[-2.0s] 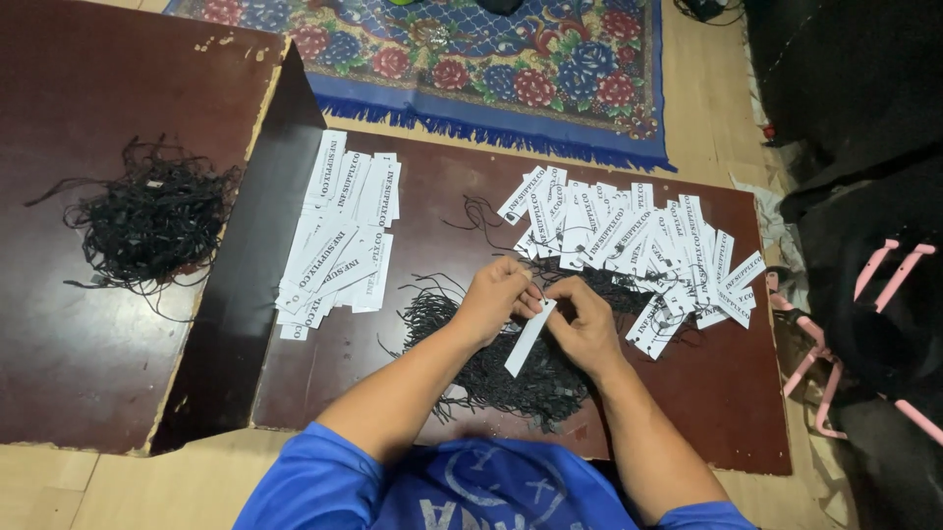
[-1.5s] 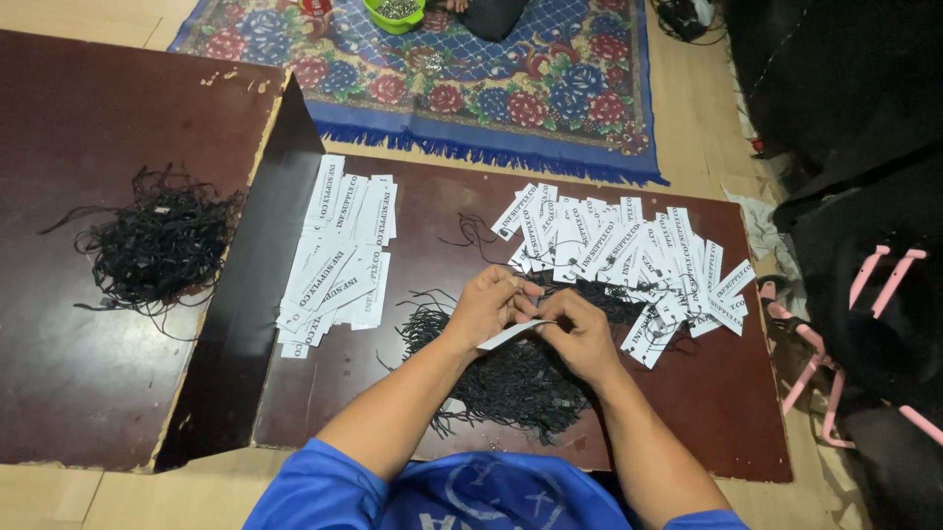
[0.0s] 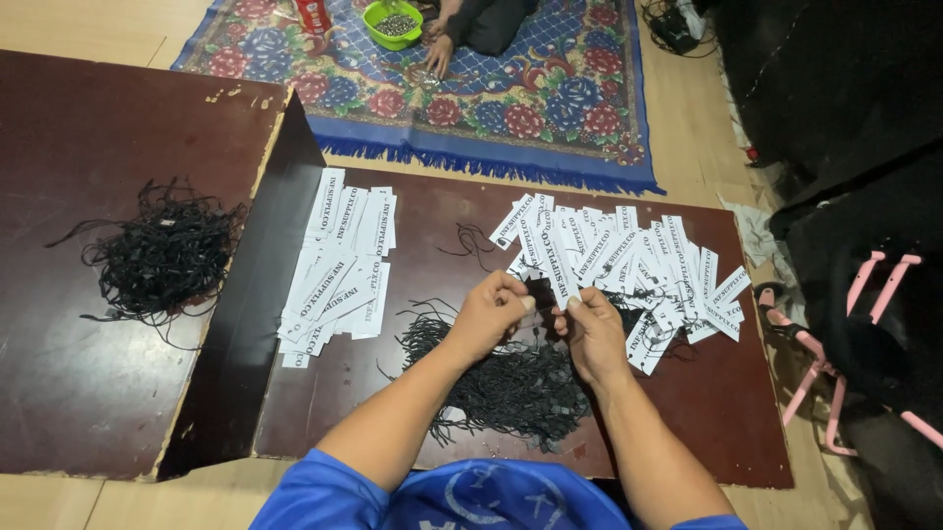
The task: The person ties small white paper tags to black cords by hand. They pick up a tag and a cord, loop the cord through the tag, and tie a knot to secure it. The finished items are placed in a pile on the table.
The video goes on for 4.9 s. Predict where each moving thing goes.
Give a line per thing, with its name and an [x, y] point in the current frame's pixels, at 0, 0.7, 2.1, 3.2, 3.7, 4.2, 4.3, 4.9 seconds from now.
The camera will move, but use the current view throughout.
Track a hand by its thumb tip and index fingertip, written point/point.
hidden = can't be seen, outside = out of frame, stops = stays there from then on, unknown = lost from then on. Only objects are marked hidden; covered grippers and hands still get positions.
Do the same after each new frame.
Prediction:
white paper tag: [558, 271] [547, 272] [640, 258] hidden hidden hidden hidden hidden
thin black cord: [544, 314] [544, 319] [564, 290] hidden hidden hidden hidden hidden
thin black cord: hidden hidden hidden [542, 332] [564, 315] [540, 328] stops
left hand: [531, 304]/[522, 295] [535, 317]/[529, 326] [503, 284]/[503, 278] [536, 337]/[543, 323] [520, 324]/[522, 324] [528, 327]/[531, 326] stops
right hand: [569, 297]/[571, 303] [567, 299]/[570, 300] [639, 284]/[646, 277] [547, 319]/[547, 317] [621, 315]/[617, 305] [560, 324]/[547, 321] [555, 324]/[541, 320] [553, 333]/[550, 343]

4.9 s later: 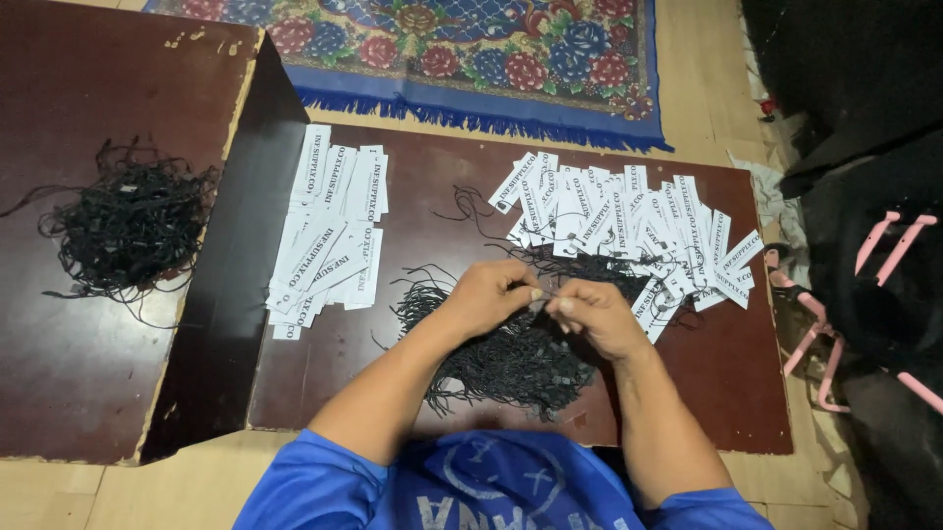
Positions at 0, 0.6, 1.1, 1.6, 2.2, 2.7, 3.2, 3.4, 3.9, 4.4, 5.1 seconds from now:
white paper tag: hidden hidden hidden hidden hidden hidden hidden hidden [424, 214] [535, 284] [529, 298]
thin black cord: [544, 297] [537, 278] [540, 290] [538, 292] [536, 292] [539, 299] [536, 299] [539, 299] [538, 301] [540, 294] [541, 289]
left hand: [535, 295]/[537, 292] [527, 279]/[534, 266] [540, 286]/[553, 263] [538, 290]/[535, 287] [533, 288]/[528, 292] [370, 215]/[357, 202] [341, 221]/[319, 212] [349, 211]/[324, 195] [430, 215]/[423, 194] [525, 301]/[546, 277] [540, 277]/[545, 260]
right hand: [558, 302]/[555, 313] [548, 296]/[547, 270] [532, 301]/[535, 300] [542, 294]/[540, 297] [536, 294]/[536, 298] [541, 288]/[541, 296] stops

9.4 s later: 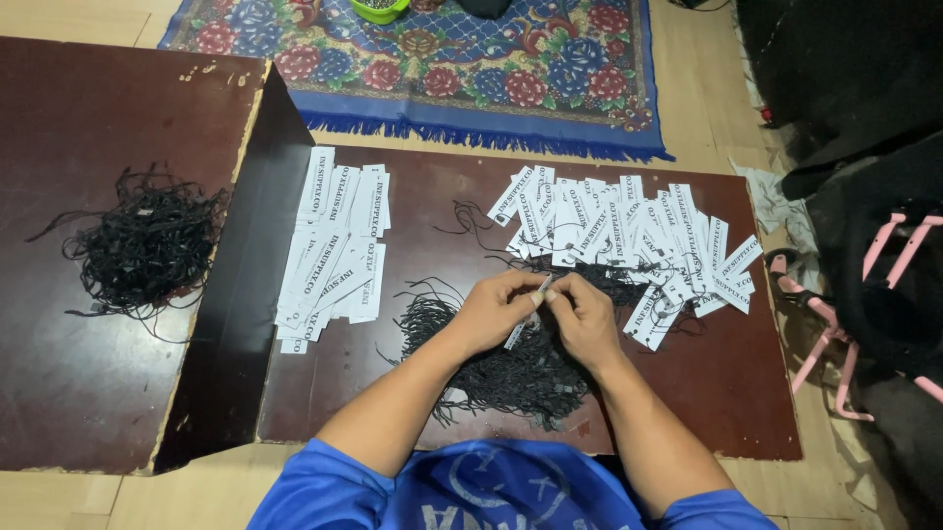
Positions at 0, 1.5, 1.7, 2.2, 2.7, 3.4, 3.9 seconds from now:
white paper tag: [528, 312] [527, 314] [525, 315] [518, 324] [518, 332] stops
left hand: [538, 296]/[548, 279] [540, 298]/[550, 280] [539, 298]/[549, 282] [531, 289]/[542, 289] [532, 298]/[534, 299] stops
right hand: [551, 292]/[551, 299] [552, 290]/[552, 299] [550, 291]/[551, 300] [543, 297]/[543, 306] [538, 302]/[537, 309] [537, 303]/[538, 307] [531, 309]/[529, 291]

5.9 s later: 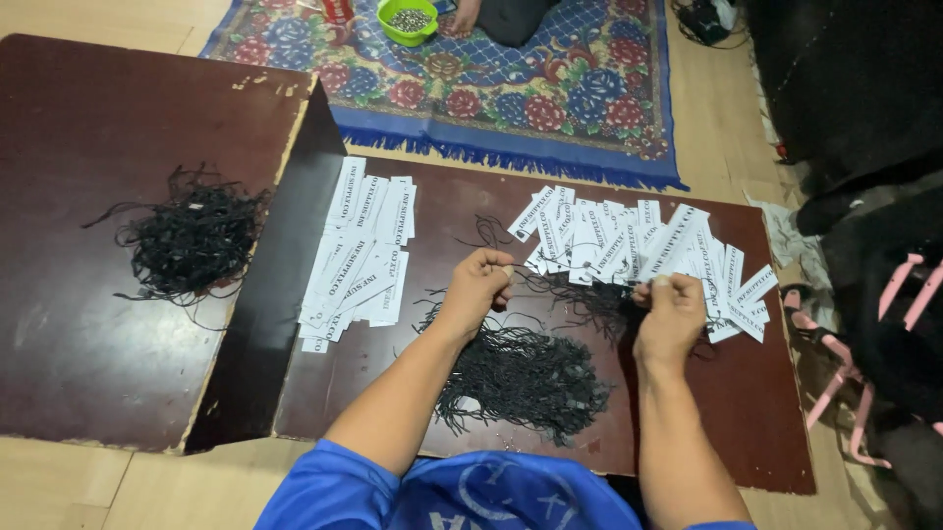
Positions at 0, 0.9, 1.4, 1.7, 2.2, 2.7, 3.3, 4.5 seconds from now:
left hand: [510, 275]/[511, 266] [502, 270]/[505, 265] [505, 276]/[509, 271] [525, 309]/[525, 306] [526, 321]/[527, 310] stops
right hand: [662, 280]/[666, 279] [678, 281]/[684, 265] [642, 281]/[647, 270] [544, 319]/[545, 317] [543, 329]/[553, 328] [544, 329]/[553, 328] [542, 336]/[555, 339] [543, 334]/[549, 337]

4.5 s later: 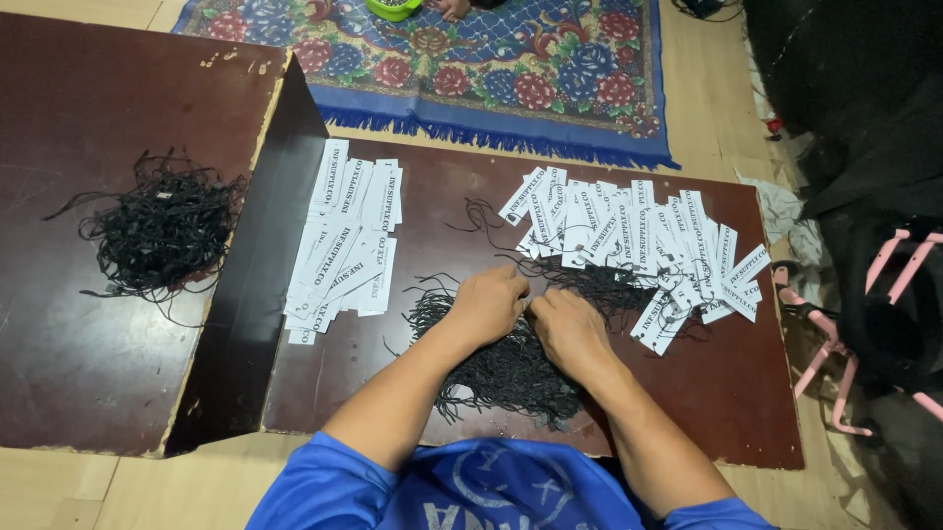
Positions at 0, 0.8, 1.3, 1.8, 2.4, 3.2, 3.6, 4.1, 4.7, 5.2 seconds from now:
thin black cord: hidden hidden hidden [527, 315] [541, 303] [548, 302] [547, 311] [548, 312] [557, 291] [531, 295]
left hand: [522, 304]/[519, 296] [521, 301]/[519, 295] [519, 298]/[518, 296] [518, 296]/[518, 295] [533, 307]/[534, 304] [537, 296]/[539, 295] [542, 307]/[543, 304] [548, 306]/[550, 301] [530, 287]/[532, 287] [529, 281]/[531, 273]
right hand: [536, 321]/[543, 323] [534, 319]/[540, 324] [532, 319]/[538, 325] [532, 324]/[542, 324] [558, 295]/[551, 293] [565, 300]/[555, 297] [557, 309]/[540, 304] [545, 318]/[539, 311] [602, 311]/[585, 317] [547, 323]/[535, 318]

